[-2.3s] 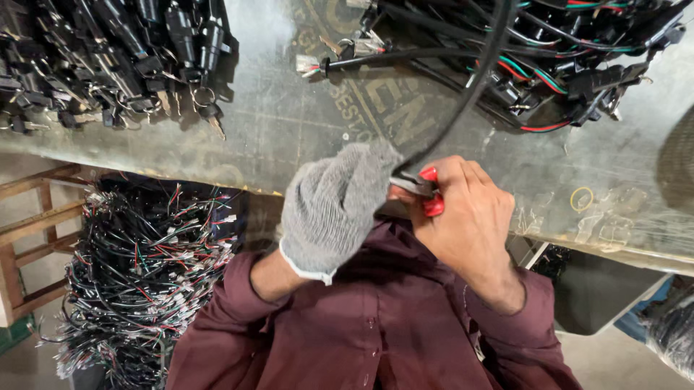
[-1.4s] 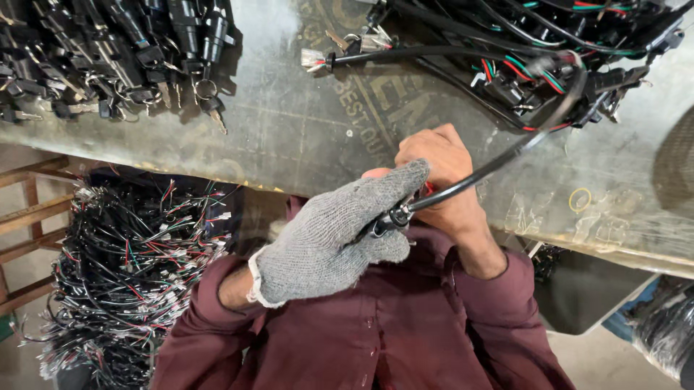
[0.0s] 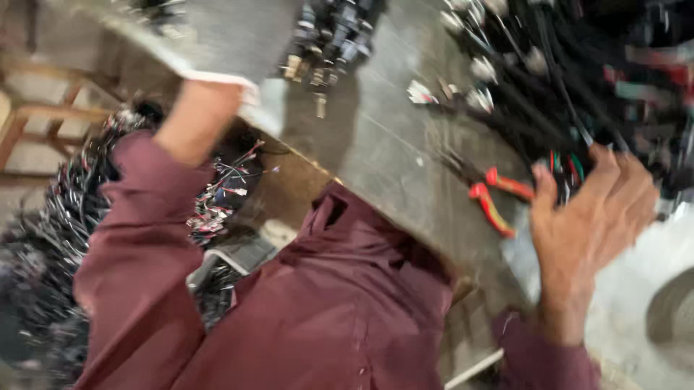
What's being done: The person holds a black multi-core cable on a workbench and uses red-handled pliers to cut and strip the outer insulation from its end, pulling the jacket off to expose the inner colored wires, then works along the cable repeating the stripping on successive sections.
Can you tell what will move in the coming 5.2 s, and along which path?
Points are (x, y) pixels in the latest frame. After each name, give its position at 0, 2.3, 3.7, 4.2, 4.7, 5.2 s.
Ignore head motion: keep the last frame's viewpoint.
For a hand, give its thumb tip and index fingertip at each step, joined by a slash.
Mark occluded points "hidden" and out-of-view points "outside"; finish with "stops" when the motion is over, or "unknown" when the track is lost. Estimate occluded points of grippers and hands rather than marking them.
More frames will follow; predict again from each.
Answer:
black cable with key switch: hidden hidden (574, 80) (573, 125) (598, 147) (514, 225)
left hand: (339, 57)/(318, 10) (534, 224)/(552, 178) (550, 126)/(567, 109) (538, 182)/(558, 166) (535, 205)/(557, 191) (490, 224)/(512, 211)

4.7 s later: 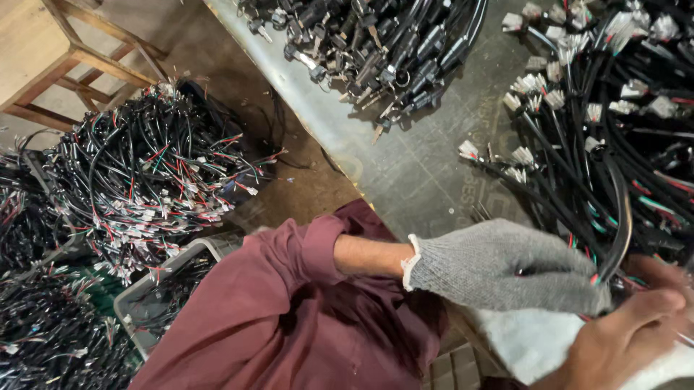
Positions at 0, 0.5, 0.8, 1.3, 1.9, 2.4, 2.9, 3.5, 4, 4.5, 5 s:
black cable with key switch: (619, 244) (528, 294) (469, 239) (506, 246) (562, 257) (457, 216) (460, 218) (462, 229) (482, 220) (546, 269) (553, 244)
left hand: (559, 280)/(578, 272) (506, 287)/(528, 280) (488, 268)/(499, 263) outside/(559, 379) (519, 271)/(539, 261) (489, 262)/(512, 242) (497, 283)/(521, 215) (481, 270)/(505, 242) (486, 295)/(514, 273) (496, 301)/(504, 293) (503, 292)/(526, 270)
right hand: (635, 271)/(621, 270) (515, 313)/(489, 309) (472, 297)/(469, 284) (627, 327)/(644, 310) (558, 305)/(565, 278) (484, 276)/(508, 253) (478, 292)/(502, 264) (477, 275)/(475, 250) (469, 284)/(461, 266) (464, 292)/(464, 261) (525, 314)/(511, 274)

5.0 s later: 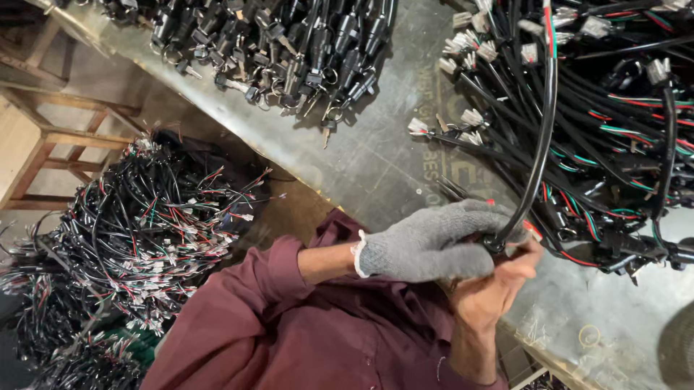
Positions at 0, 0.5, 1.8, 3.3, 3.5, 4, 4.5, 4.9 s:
red and yellow pliers: (490, 211) (490, 211) (480, 239) (462, 266) (455, 264) (454, 253) (462, 254) (480, 224)
black cable with key switch: (528, 197) (506, 178) (476, 217) (508, 232) (504, 224) (497, 218) (508, 239) (319, 71)
left hand: (483, 260)/(502, 231) (467, 233)/(481, 202) (419, 230)/(436, 200) (419, 262)/(457, 223) (419, 255)/(453, 216) (430, 263)/(459, 206) (441, 273)/(462, 219) (369, 89)/(355, 24)
right hand: (521, 274)/(502, 235) (470, 258)/(502, 229) (471, 234)/(473, 200) (446, 264)/(471, 258) (430, 262)/(457, 256) (448, 249)/(456, 242) (433, 254)/(465, 246) (499, 223)/(538, 203)

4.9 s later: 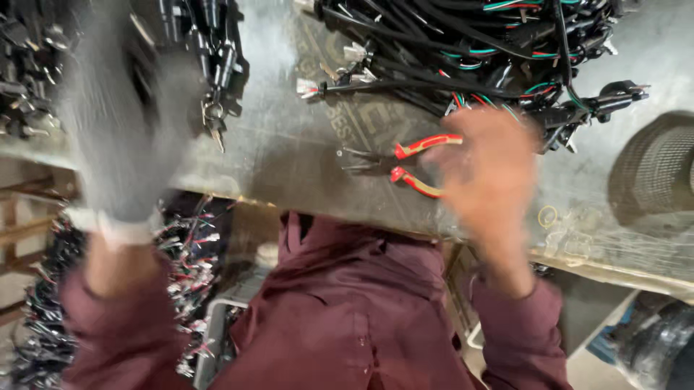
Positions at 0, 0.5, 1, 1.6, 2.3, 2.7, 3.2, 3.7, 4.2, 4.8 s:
black cable with key switch: hidden (670, 137) (412, 202) (355, 189) (474, 178) (343, 145) (369, 146) (379, 139) (352, 145) (432, 130)
left hand: (214, 76)/(152, 5) (419, 197)/(421, 135) (420, 198)/(433, 169) (364, 215)/(382, 197) (414, 204)/(421, 181) (384, 160)/(388, 134) (399, 193)/(398, 140) (404, 186)/(402, 138) (403, 190)/(411, 132) (418, 212)/(430, 172)
right hand: (427, 152)/(453, 117) outside/(672, 72) (462, 275)/(423, 281) (410, 233)/(412, 233) (629, 164)/(616, 174) (408, 185)/(407, 159) (416, 195)/(410, 163) (417, 189)/(417, 157) (411, 186)/(407, 156) (439, 190)/(428, 167)

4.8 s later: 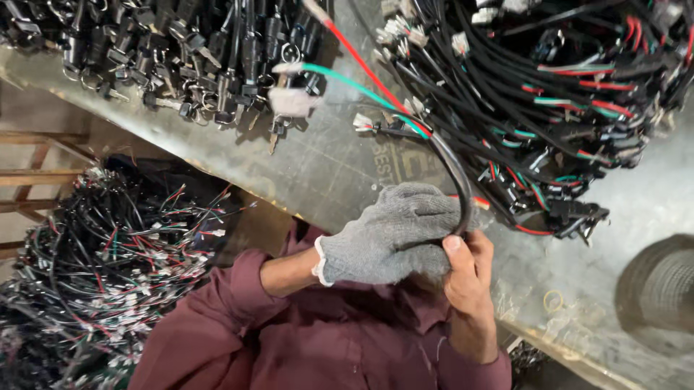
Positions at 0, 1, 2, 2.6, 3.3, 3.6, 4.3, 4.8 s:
red and yellow pliers: (447, 209) (447, 209) (435, 230) (434, 242) (432, 249) (419, 204) (428, 203) (428, 203)
black cable with key switch: (463, 190) (423, 144) (453, 216) (467, 201) (468, 233) (410, 158) hidden hidden
black cable with key switch: hidden hidden hidden hidden hidden hidden outside (388, 272)
left hand: (435, 259)/(456, 225) (402, 197)/(413, 174) (400, 252)/(416, 185) (384, 243)/(411, 202) (398, 278)/(435, 221) (382, 197)/(384, 153) (430, 225)/(445, 162) (429, 231)/(446, 223)
right hand: (454, 246)/(447, 222) (407, 237)/(450, 192) (425, 220)/(438, 216) (415, 238)/(436, 228) (406, 238)/(421, 225) (393, 211)/(430, 196) (692, 186)/(656, 174) (439, 295)/(424, 273)

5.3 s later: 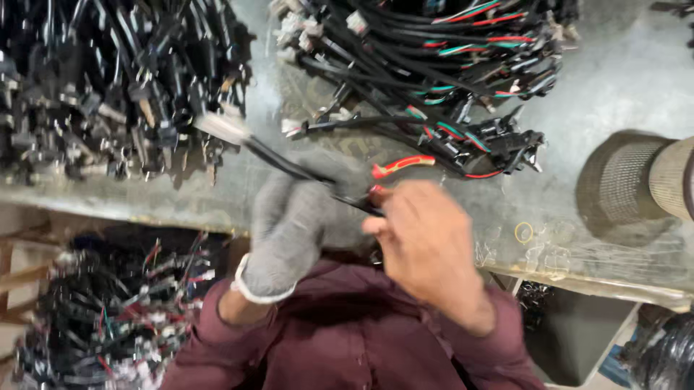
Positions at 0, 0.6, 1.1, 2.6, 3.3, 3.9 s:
black cable with key switch: (342, 198) (463, 276) (326, 186) (328, 198) (354, 170) (349, 144)
left hand: (344, 197)/(348, 179) (403, 297)/(404, 289) (357, 205)/(363, 182) (374, 241)/(387, 204) (369, 213)/(380, 201) (356, 190)/(363, 171)
right hand: (371, 222)/(380, 197) (685, 265)/(627, 256) (368, 235)/(367, 208) (370, 225)/(352, 203) (374, 223)/(380, 188) (355, 226)/(375, 184)

